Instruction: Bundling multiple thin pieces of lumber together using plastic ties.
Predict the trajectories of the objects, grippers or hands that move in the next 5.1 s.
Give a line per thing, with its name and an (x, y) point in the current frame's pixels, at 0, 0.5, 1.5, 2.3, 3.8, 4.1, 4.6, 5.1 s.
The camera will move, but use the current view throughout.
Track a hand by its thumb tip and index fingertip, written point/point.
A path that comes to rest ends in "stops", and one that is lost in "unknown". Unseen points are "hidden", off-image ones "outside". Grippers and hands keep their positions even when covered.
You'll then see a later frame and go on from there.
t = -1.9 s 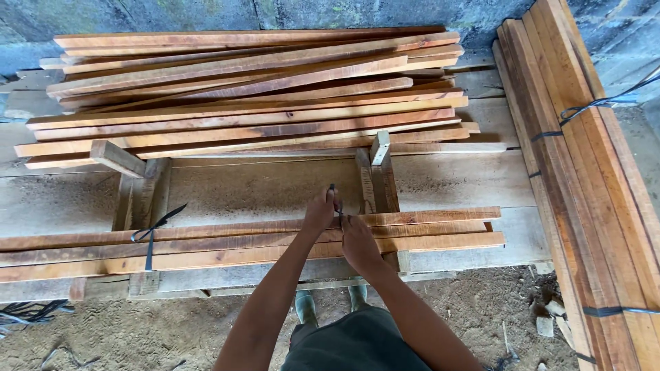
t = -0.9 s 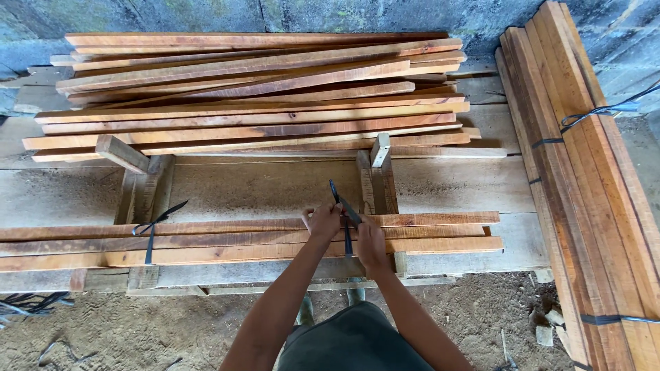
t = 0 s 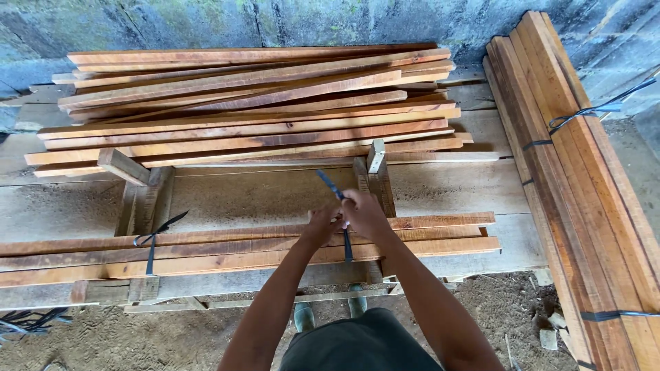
left hand: (344, 221)/(343, 215) (346, 216)/(346, 214) (341, 221)/(333, 216) (338, 217)/(327, 214) (335, 222)/(332, 230) (347, 225)/(337, 222) stops
right hand: (344, 202)/(341, 197) (353, 216)/(352, 210) (346, 223)/(345, 217) (345, 219)/(343, 219) (344, 207)/(347, 207) (346, 206)/(346, 198) (348, 201)/(349, 197) (339, 188)/(336, 194)

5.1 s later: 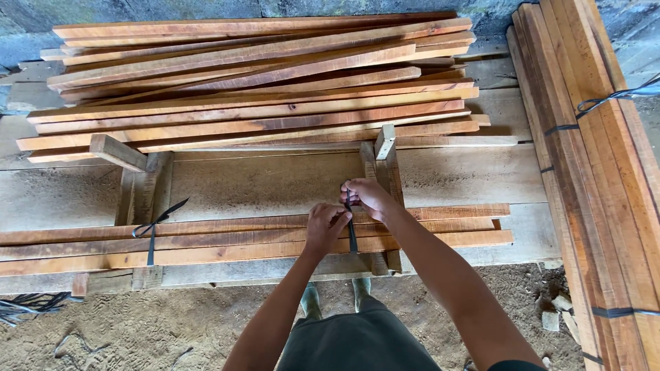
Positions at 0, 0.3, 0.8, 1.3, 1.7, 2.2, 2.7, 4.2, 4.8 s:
bundle of thin lumber: (250, 238) (250, 238) (250, 238) (250, 238) (250, 241) (247, 241) (247, 237) (245, 218) (250, 213)
left hand: (348, 213)/(344, 215) (345, 215)/(344, 225) (345, 218)/(342, 227) (310, 214)/(313, 214) (240, 223)/(234, 222) (214, 229)/(208, 219) (213, 224)/(199, 210) (181, 190)/(183, 199) (222, 189)/(217, 184)
right hand: (346, 180)/(343, 186) (341, 189)/(343, 191) (339, 186)/(343, 196) (345, 182)/(351, 197) (339, 212)/(347, 211) (337, 224)/(342, 210) (337, 222)/(338, 209) (344, 181)/(351, 155) (309, 193)/(313, 182)

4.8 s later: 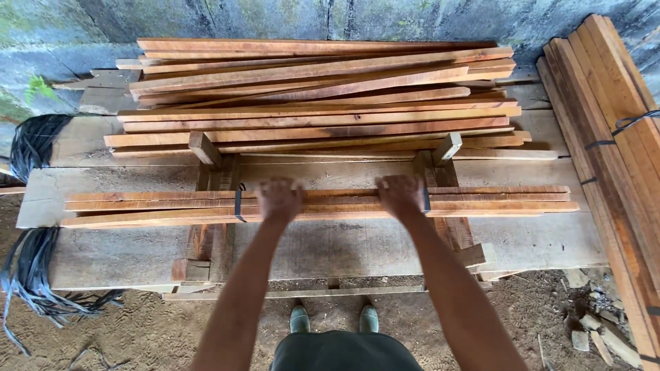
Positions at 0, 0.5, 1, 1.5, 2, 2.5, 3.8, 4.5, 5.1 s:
left hand: (298, 183)/(289, 181) (326, 209)/(314, 184) (285, 217)/(263, 194) (285, 216)/(263, 193) (329, 220)/(310, 191) (337, 214)/(320, 189) (366, 219)/(353, 191) (357, 219)/(353, 190) (356, 220)/(351, 190)
right hand: (382, 188)/(382, 179) (365, 199)/(374, 191) (394, 197)/(407, 189) (395, 196)/(407, 189) (393, 203)/(402, 189) (399, 211)/(409, 189) (470, 217)/(473, 188) (480, 213)/(474, 180) (485, 213)/(479, 181)

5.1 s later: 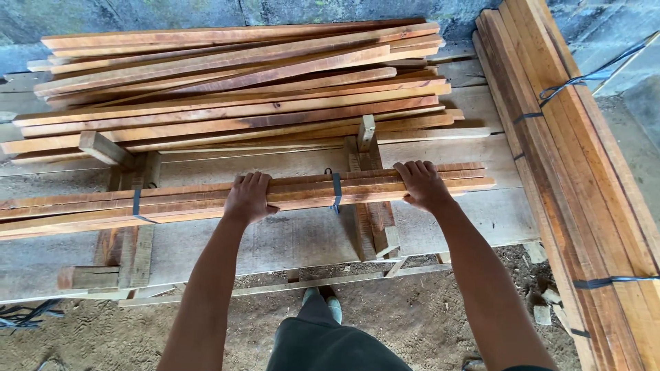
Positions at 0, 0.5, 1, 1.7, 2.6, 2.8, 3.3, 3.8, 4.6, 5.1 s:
bundle of thin lumber: (234, 199) (234, 201) (235, 201) (230, 199) (232, 198) (228, 200) (226, 200) (209, 200) (189, 212) (178, 212)
left hand: (274, 213)/(266, 182) (292, 213)/(282, 183) (304, 210)/(295, 182) (301, 209)/(294, 179) (179, 221)/(165, 188) (177, 218)/(162, 188) (180, 219)/(164, 187) (149, 222)/(144, 186) (28, 234)/outside (20, 239)/outside
right hand: (408, 198)/(397, 165) (408, 198)/(401, 168) (432, 196)/(440, 165) (366, 211)/(379, 170) (272, 213)/(282, 180) (272, 215)/(280, 183) (276, 214)/(281, 182) (218, 217)/(233, 182) (128, 230)/(152, 197) (126, 229)/(152, 199)

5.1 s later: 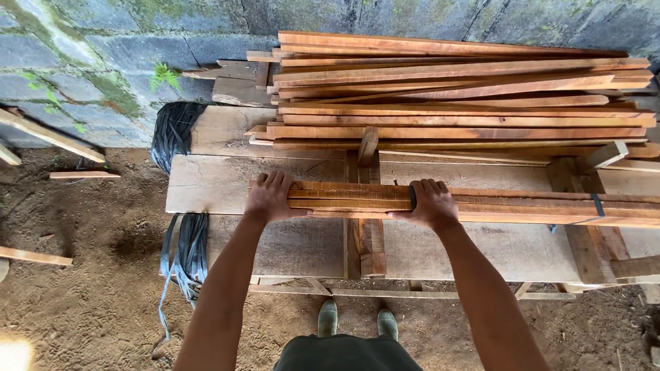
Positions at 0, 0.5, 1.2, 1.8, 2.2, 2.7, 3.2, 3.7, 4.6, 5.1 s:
bundle of thin lumber: (490, 206) (490, 203) (494, 203) (490, 200) (492, 199) (492, 205) (495, 213) (485, 195) (500, 193) (493, 195)
left hand: (308, 214)/(289, 183) (348, 218)/(332, 180) (387, 222)/(382, 182) (393, 216)/(385, 181) (447, 212)/(432, 182) (445, 217)/(430, 188) (454, 224)/(426, 196) (442, 186)/(419, 171) (472, 194)/(459, 170) (435, 220)/(449, 185)
right hand: (393, 216)/(414, 190) (392, 215)/(413, 187) (407, 219)/(411, 180) (556, 217)/(566, 183) (553, 215)/(573, 185) (551, 221)/(564, 191) (560, 226)/(562, 196) (548, 196)/(560, 171) (548, 196)/(555, 170) (562, 201)/(566, 182)

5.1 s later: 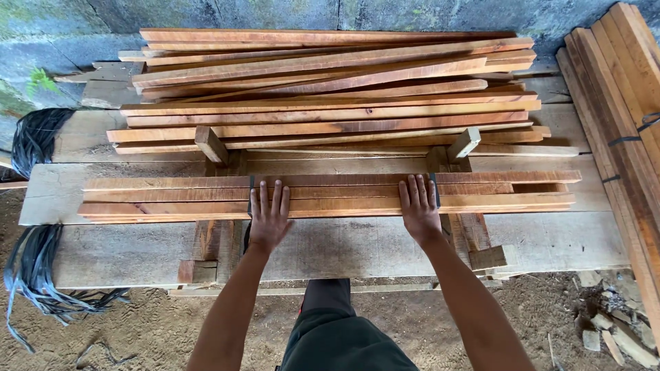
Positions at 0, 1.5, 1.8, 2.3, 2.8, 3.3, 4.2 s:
bundle of thin lumber: (335, 196) (332, 184) (329, 184) (333, 184) (332, 183) (332, 202) (336, 191)
left hand: (289, 222)/(285, 187) (279, 198)/(279, 168) (309, 198)/(309, 168) (293, 203)/(281, 170) (298, 202)/(280, 170) (299, 213)/(289, 184) (292, 189)/(280, 169)
right hand: (404, 199)/(401, 180) (404, 200)/(407, 164) (359, 201)/(371, 161) (378, 200)/(386, 167) (376, 198)/(396, 173) (382, 204)/(397, 187) (381, 180)/(395, 170)

